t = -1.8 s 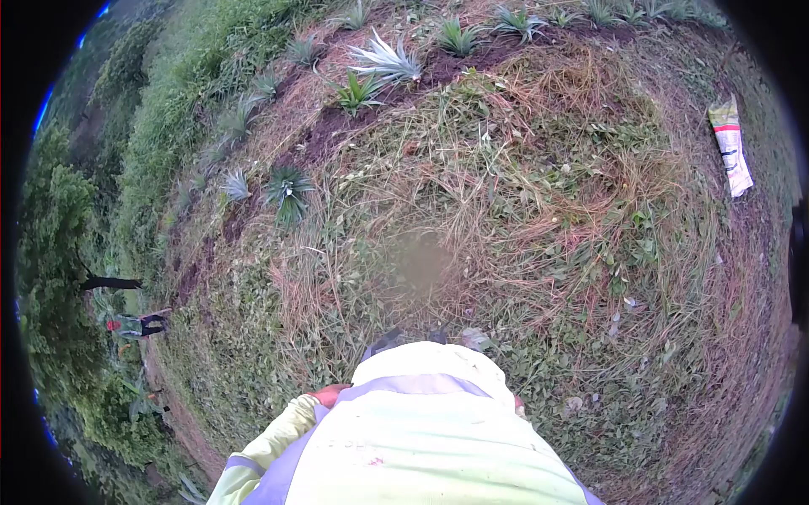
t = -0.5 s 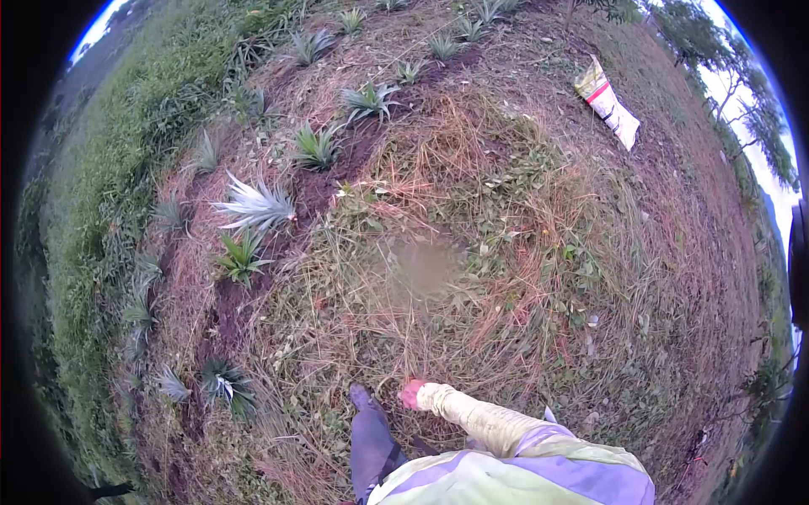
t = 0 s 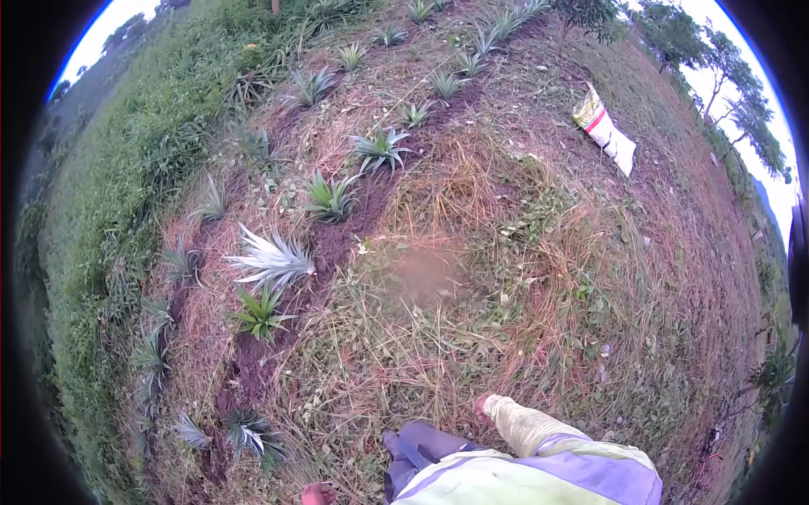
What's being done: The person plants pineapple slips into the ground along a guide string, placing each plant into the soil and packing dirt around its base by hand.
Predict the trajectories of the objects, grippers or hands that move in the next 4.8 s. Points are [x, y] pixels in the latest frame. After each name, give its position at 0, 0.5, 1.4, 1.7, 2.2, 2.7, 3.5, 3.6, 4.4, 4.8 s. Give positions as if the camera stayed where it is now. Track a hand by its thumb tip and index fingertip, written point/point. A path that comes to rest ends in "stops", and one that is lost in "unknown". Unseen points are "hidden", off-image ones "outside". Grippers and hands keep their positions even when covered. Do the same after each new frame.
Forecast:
large pineapple slip with long leaves: [254, 438] [254, 438] [254, 438] [254, 438] [254, 438] [254, 438] [254, 438] [254, 438] [257, 428] [227, 399]
left hand: [315, 484]/[317, 483] outside outside outside outside outside outside outside [196, 455]/[198, 456] [208, 442]/[210, 444]
right hand: [473, 407]/[473, 410] [439, 385]/[441, 388] [363, 425]/[366, 426] [325, 439]/[329, 442] [282, 447]/[283, 448] [248, 441]/[250, 443] [230, 439]/[238, 440] [231, 438]/[240, 436] [254, 439]/[259, 430] [216, 396]/[218, 392]

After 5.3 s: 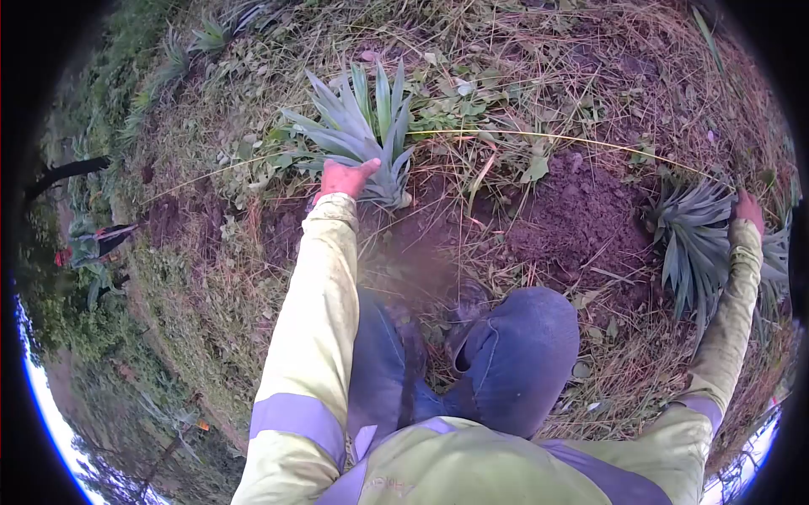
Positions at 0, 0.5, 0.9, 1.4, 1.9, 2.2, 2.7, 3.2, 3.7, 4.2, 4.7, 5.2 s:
smaller pineapple slip: [363, 141] [351, 140] [403, 161] [528, 172] [437, 183] [506, 183] [515, 197] [505, 208] [503, 216] [503, 216] [499, 214] [501, 210]
left hand: [379, 164]/[332, 163] [355, 154]/[348, 156] [383, 194]/[389, 178] [478, 223]/[473, 145] [481, 154]/[459, 117] [548, 177]/[545, 150] [533, 196]/[537, 179] [509, 214]/[517, 203] [498, 232]/[508, 221] [488, 245]/[501, 240] [493, 241]/[503, 230] [514, 228]/[523, 214]
right hand: [734, 201]/[738, 193] [568, 263]/[572, 239] [476, 205]/[462, 131] [561, 142]/[557, 121] [452, 203]/[454, 173] [510, 208]/[526, 163] [536, 260]/[552, 233] [512, 219]/[522, 205] [529, 230]/[530, 220] [558, 220]/[579, 195] [518, 228]/[531, 198] [502, 240]/[517, 205]

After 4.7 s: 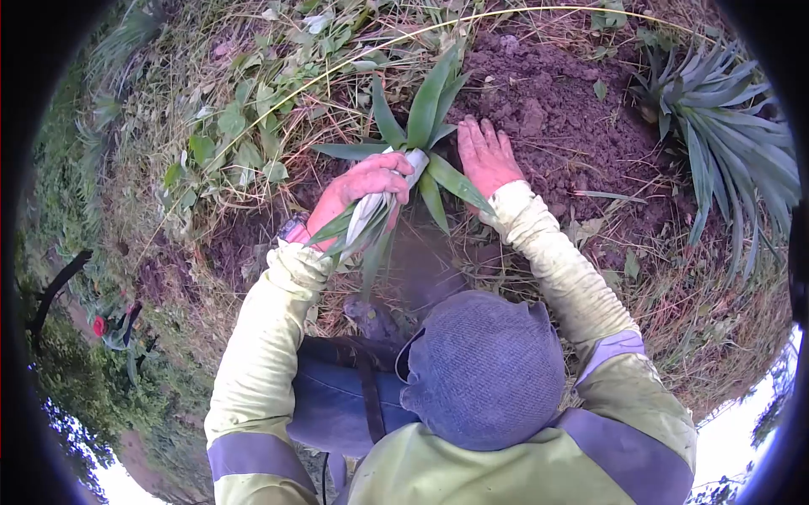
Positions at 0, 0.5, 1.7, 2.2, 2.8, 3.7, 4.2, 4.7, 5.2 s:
yellow guide string: [379, 47] [379, 47] [379, 47] [379, 47] [379, 47] [379, 47] [379, 47] [379, 47] [370, 69]
left hand: [394, 218]/[400, 197] [414, 190]/[420, 162] [322, 218]/[313, 227] [382, 187]/[365, 167] [385, 171]/[385, 160] [347, 163]/[361, 156] [344, 159]/[353, 153] [352, 185]/[351, 179] [225, 158]/[225, 158]
right hand: [457, 169]/[458, 122] [427, 199]/[429, 143] [424, 163]/[436, 134] [421, 166]/[431, 132] [392, 173]/[403, 135] [484, 115]/[464, 89] [509, 60]/[513, 60] [501, 42]/[509, 38] [516, 19]/[525, 20]

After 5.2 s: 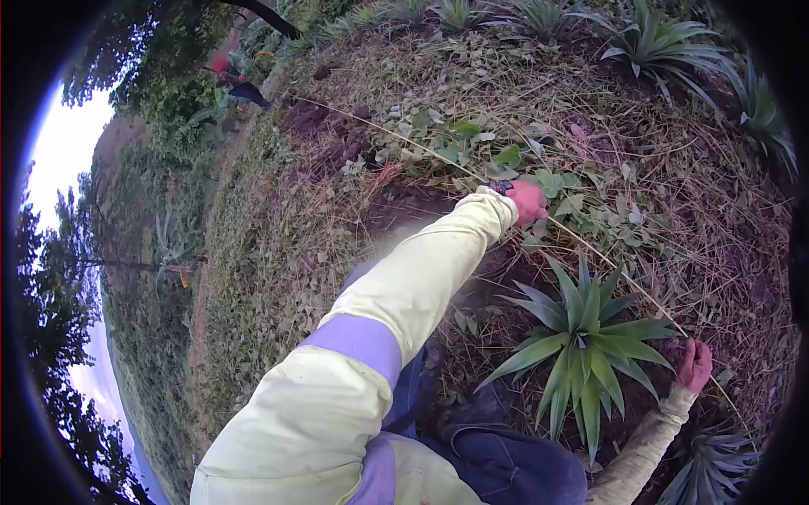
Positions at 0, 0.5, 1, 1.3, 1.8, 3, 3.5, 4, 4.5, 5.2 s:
large pineapple slip with long leaves: [710, 465] [710, 465] [710, 465] [710, 465] [710, 465] [710, 465] [710, 465] [710, 465] [710, 465] [712, 483]
yellow guide string: [613, 265] [611, 269] [611, 263] [637, 284] stops
left hand: [552, 211]/[543, 205] [539, 223]/[535, 215] [536, 232]/[541, 208] [527, 253]/[522, 242] [535, 314]/[560, 288] [552, 339]/[563, 316] [554, 289]/[574, 280] [555, 271]/[561, 265] [630, 244]/[641, 219] [685, 486]/[732, 457]
right hand: [695, 342]/[695, 345] [685, 339]/[689, 339] [680, 344]/[695, 326] [673, 389]/[689, 379] [625, 377]/[662, 370] [590, 354]/[610, 343] [605, 389]/[628, 376] [601, 381]/[617, 365] [627, 503]/[632, 503] outside

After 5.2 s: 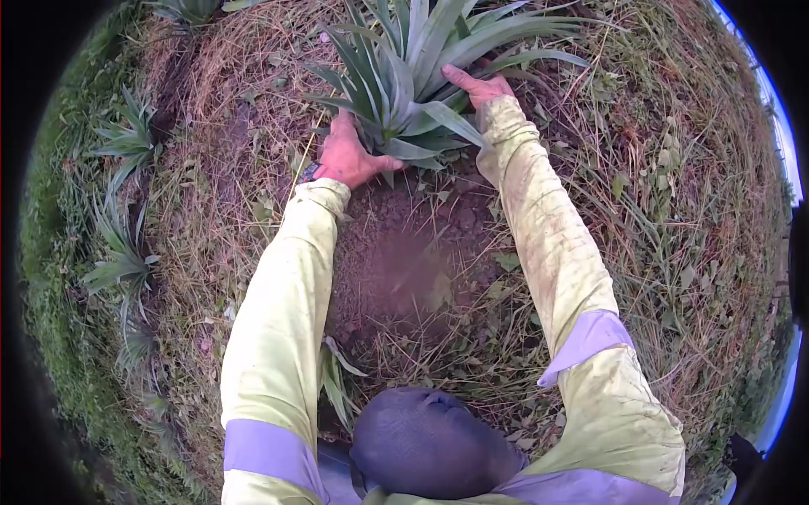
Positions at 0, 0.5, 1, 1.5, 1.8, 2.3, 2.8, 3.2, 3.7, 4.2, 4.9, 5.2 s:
large pineapple slip with long leaves: [411, 82] [321, 56] [346, 70] [333, 81] [342, 101] [397, 79] [378, 122] [401, 70] [394, 108] [391, 122] [397, 150] [382, 129]
left hand: [401, 162]/[348, 99] [355, 86]/[321, 74] [330, 89]/[330, 65] [335, 108]/[337, 81] [328, 106]/[311, 92] [415, 92]/[393, 75] [393, 76]/[392, 59] [416, 84]/[391, 55] [356, 237]/[328, 244] [391, 198]/[361, 180] [399, 176]/[377, 157] [407, 171]/[381, 150]
right hand: [442, 74]/[472, 64] [356, 76]/outside [378, 32]/outside [311, 67]/[325, 26] [344, 116]/[354, 75] [400, 91]/[405, 81] [371, 93]/[385, 72] [384, 95]/[415, 71] [401, 97]/[396, 82] [397, 93]/[401, 84] [387, 98]/[396, 79] [395, 102]/[409, 93]

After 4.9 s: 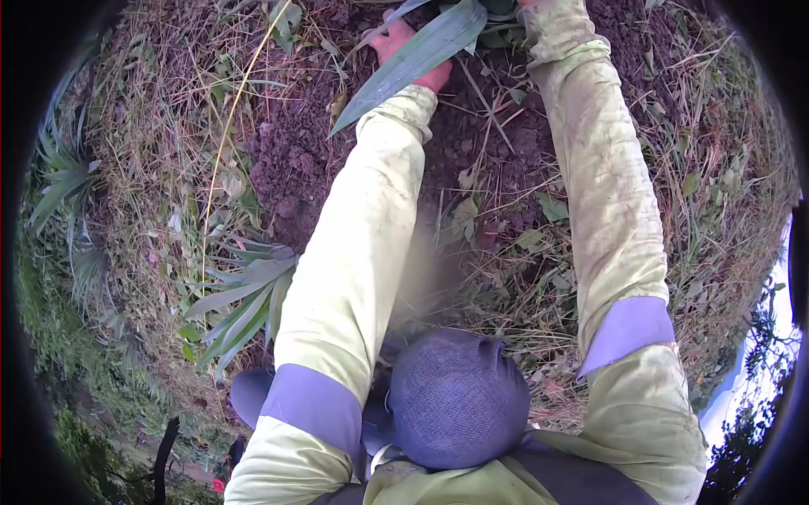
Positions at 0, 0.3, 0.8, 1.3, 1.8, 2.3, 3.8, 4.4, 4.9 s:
large pineapple slip with long leaves: [470, 15] outside outside outside stops
left hand: [439, 54]/[410, 21] [456, 50]/[423, 12] [443, 46]/[422, 6] [399, 149]/[368, 95] [446, 53]/[441, 19] [410, 27]/outside [406, 96]/[397, 57] [330, 500]/[312, 465] outside
right hand: outside outside outside [595, 23]/[639, 6] [467, 54]/[501, 28] [458, 67]/[489, 37] [423, 65]/[434, 26] [415, 373]/[437, 331] [606, 475]/[605, 455]

